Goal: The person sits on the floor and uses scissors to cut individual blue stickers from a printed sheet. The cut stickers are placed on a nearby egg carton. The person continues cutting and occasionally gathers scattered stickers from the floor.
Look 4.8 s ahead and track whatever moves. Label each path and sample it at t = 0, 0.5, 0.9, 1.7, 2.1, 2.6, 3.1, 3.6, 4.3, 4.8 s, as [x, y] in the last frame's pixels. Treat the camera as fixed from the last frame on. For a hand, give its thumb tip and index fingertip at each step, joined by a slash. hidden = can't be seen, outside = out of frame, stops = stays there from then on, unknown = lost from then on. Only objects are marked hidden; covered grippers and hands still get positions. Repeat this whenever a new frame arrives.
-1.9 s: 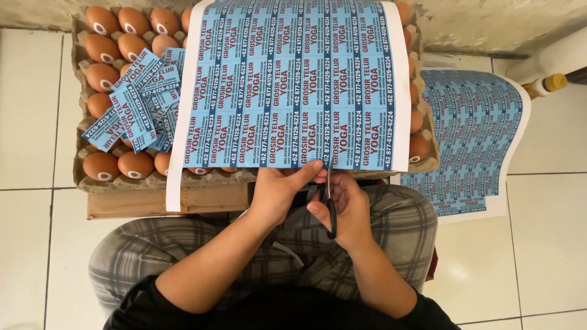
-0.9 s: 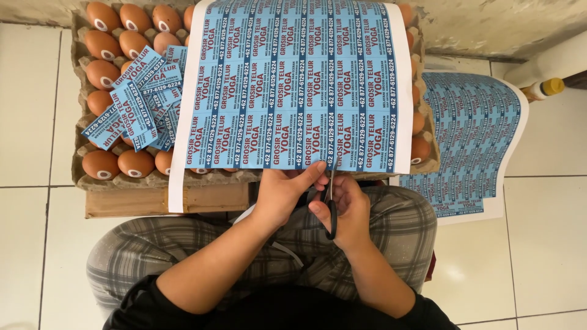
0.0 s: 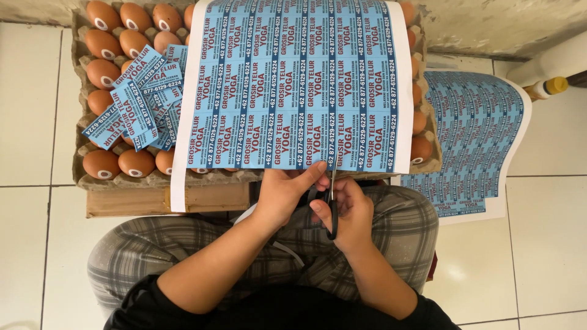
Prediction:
left hand: [323, 168]/[320, 173] [321, 166]/[320, 171] [315, 160]/[318, 169] [315, 159]/[318, 170] [316, 160]/[319, 173] [318, 159]/[320, 171] [318, 163]/[319, 178] [318, 164]/[318, 179] [326, 167]/[324, 179] [323, 166]/[323, 176]
right hand: [311, 202]/[324, 192] [313, 202]/[322, 194] [313, 202]/[322, 196] [311, 202]/[319, 194] [314, 197]/[323, 191] [313, 196]/[322, 192] [314, 194]/[326, 185] [314, 192]/[323, 186] [316, 188]/[327, 189] [314, 186]/[327, 187]

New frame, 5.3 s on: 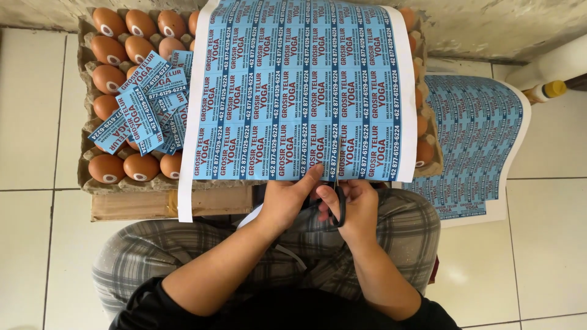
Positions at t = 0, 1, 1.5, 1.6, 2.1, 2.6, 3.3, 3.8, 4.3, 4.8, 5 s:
black-handled scissors: [336, 187] [338, 186] [335, 198] [336, 213] [438, 213] [355, 179] [345, 175] [342, 172] stops
left hand: [323, 168]/[321, 176] [321, 169]/[320, 179] [321, 164]/[318, 194] [320, 166]/[319, 193] [319, 168]/[308, 202] [316, 172]/[315, 174] [322, 167]/[320, 164] [320, 169]/[318, 174] [321, 167]/[319, 176] stops
right hand: [317, 187]/[328, 191] [320, 188]/[330, 193] [317, 204]/[327, 193] [319, 225]/[327, 206] [404, 270]/[410, 178] [354, 184]/[341, 177] [342, 173]/[333, 181] [328, 168]/[334, 162] [326, 166]/[335, 160] stops

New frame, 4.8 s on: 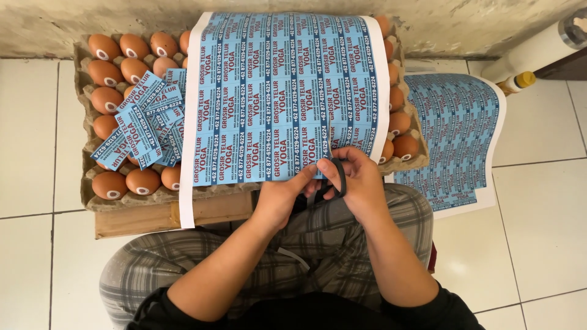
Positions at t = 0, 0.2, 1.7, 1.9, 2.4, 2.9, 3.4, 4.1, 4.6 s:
blue printed sticker sheet: [287, 96] [287, 96] [284, 95] [283, 95] [288, 96] [287, 99] [276, 94] [264, 95] [266, 96]
black-handled scissors: [333, 167] [333, 167] [331, 167] [331, 167] [334, 168] [439, 187] [400, 128] [370, 163] [373, 169]
left hand: [317, 165]/[316, 176] [316, 166]/[315, 177] [315, 164]/[316, 176] [315, 164]/[314, 176] [313, 166]/[314, 178] [303, 169]/[299, 175] [287, 178]/[283, 139] [324, 164]/[312, 151] [320, 157]/[310, 147]
right hand: [320, 163]/[328, 160] [319, 161]/[328, 160] [316, 159]/[327, 163] [316, 158]/[326, 162] [322, 163]/[326, 165] [402, 204]/[416, 156] [361, 132]/[392, 108] [340, 181]/[361, 144] [349, 188]/[361, 143]

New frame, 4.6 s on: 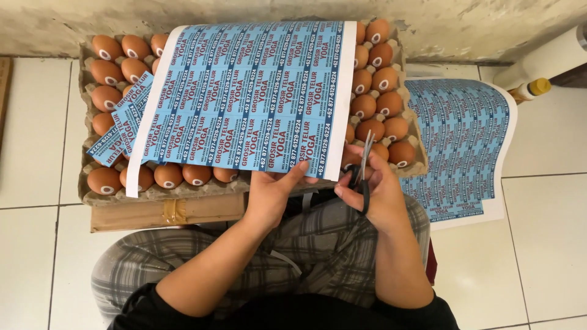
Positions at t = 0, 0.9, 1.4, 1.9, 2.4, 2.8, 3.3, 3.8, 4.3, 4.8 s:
black-handled scissors: [362, 174] [378, 169] [388, 195] [388, 200] [378, 190] [358, 194] [338, 202] [337, 198] stops
left hand: [307, 160]/[298, 150] [324, 174]/[313, 154] [325, 158]/[319, 155] [320, 165]/[314, 161] [323, 163]/[318, 160] [324, 159]/[317, 155] [326, 164]/[317, 155] [329, 165]/[323, 161] stops
right hand: [337, 193]/[352, 147] [341, 174]/[360, 154] [354, 186]/[390, 162] [354, 189]/[383, 171] [348, 191]/[369, 170] [332, 203]/[344, 176] [316, 212]/[325, 181] [316, 202]/[322, 189] stops

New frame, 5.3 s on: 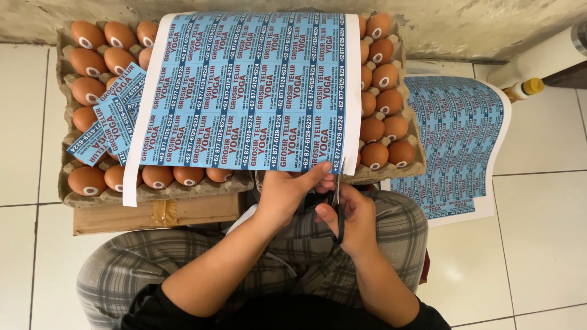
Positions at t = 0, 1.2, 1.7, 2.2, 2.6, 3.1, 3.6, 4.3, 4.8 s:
black-handled scissors: [337, 200] [335, 199] [335, 197] [336, 195] [336, 193] [339, 190] stops
right hand: [316, 202]/[320, 190] [314, 204]/[320, 198] [314, 201]/[319, 194] [315, 199]/[320, 193] [316, 195]/[321, 192] [319, 189]/[327, 192] [318, 188]/[326, 191] [320, 183]/[329, 188] [325, 179]/[341, 162]

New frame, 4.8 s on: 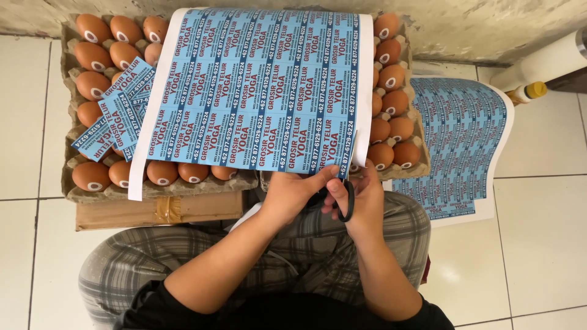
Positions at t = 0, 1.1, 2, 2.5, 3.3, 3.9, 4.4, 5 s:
blue printed sticker sheet: [262, 90] [262, 90] [262, 91] [261, 90] [264, 91] [264, 92] [288, 100] [403, 86]
black-handled scissors: [347, 186] [346, 184] [347, 182] [347, 179] [349, 178] [373, 207] [420, 96] [463, 175]
left hand: [337, 167]/[330, 166] [335, 166]/[328, 163] [333, 173]/[332, 175] [332, 174]/[331, 176] [330, 171]/[330, 172] [335, 174]/[331, 172] [340, 205]/[341, 206] [295, 187]/[286, 151]
right hand: [331, 179]/[347, 162] [329, 179]/[349, 157] [335, 171]/[349, 154] [335, 169]/[348, 153] [333, 166]/[344, 159] [358, 227]/[357, 190] [401, 78]/[403, 90] [436, 156]/[471, 144]

